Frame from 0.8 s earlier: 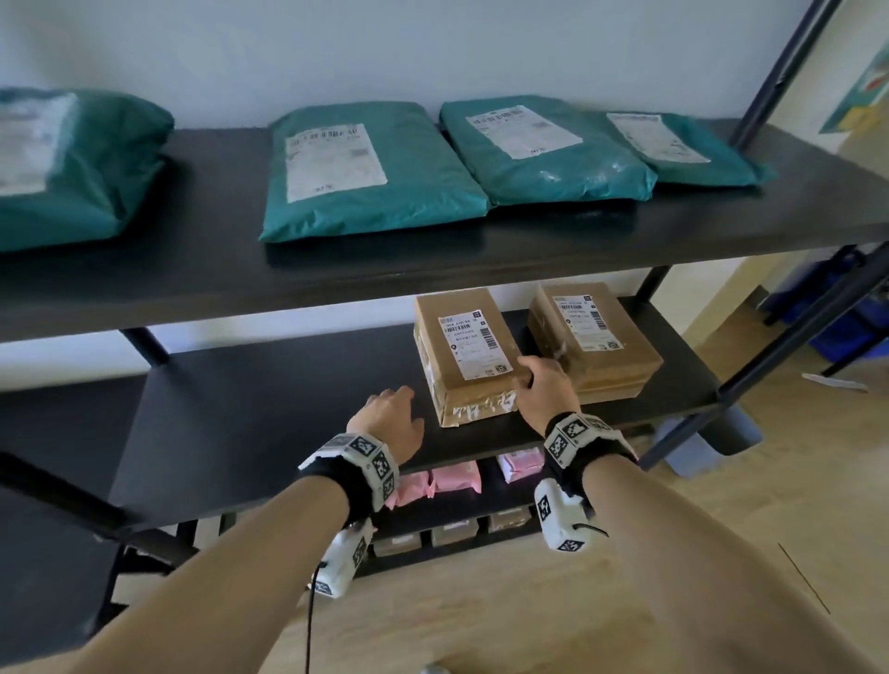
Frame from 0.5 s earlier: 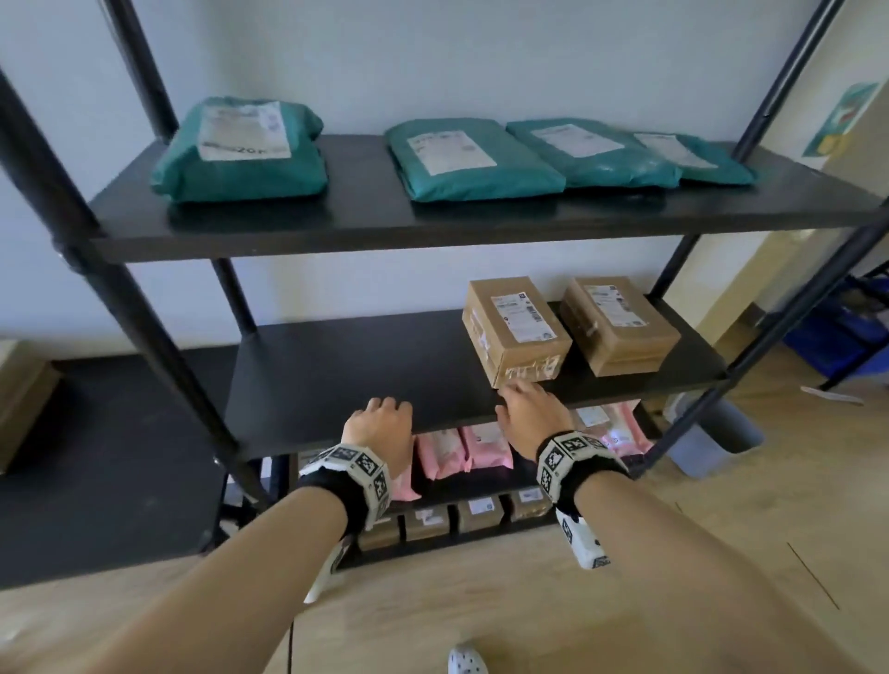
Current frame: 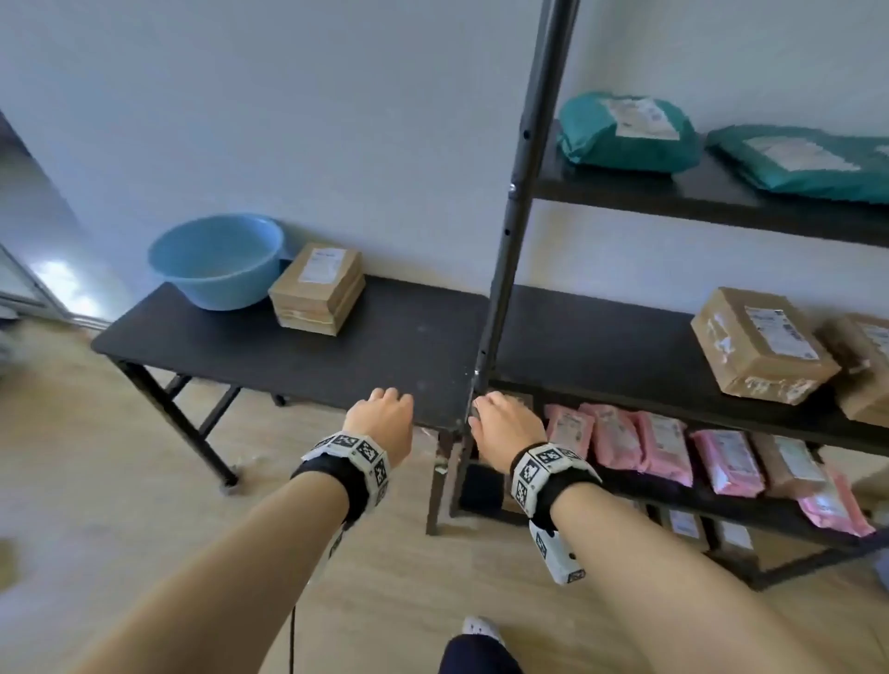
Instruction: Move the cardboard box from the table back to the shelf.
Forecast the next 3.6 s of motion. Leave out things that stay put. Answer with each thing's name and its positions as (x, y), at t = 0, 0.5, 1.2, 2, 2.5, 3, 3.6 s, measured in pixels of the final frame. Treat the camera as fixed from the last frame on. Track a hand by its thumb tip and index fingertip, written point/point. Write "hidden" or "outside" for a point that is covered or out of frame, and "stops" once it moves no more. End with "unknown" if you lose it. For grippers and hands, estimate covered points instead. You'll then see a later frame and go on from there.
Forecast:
brown cardboard box with white label: (318, 289) (318, 289) (331, 307) (336, 354) (462, 433) (591, 388) (604, 345)
left hand: (403, 416)/(403, 405) (275, 334)/(273, 331) (277, 289)/(272, 282) (273, 365)/(274, 353) (406, 471)/(411, 437) (564, 406)/(563, 379) (613, 345)/(609, 325)
right hand: (470, 412)/(474, 406) (332, 323)/(339, 321) (320, 295)/(339, 289) (340, 385)/(350, 357) (482, 502)/(494, 456) (631, 435)/(646, 406) (669, 355)/(671, 335)

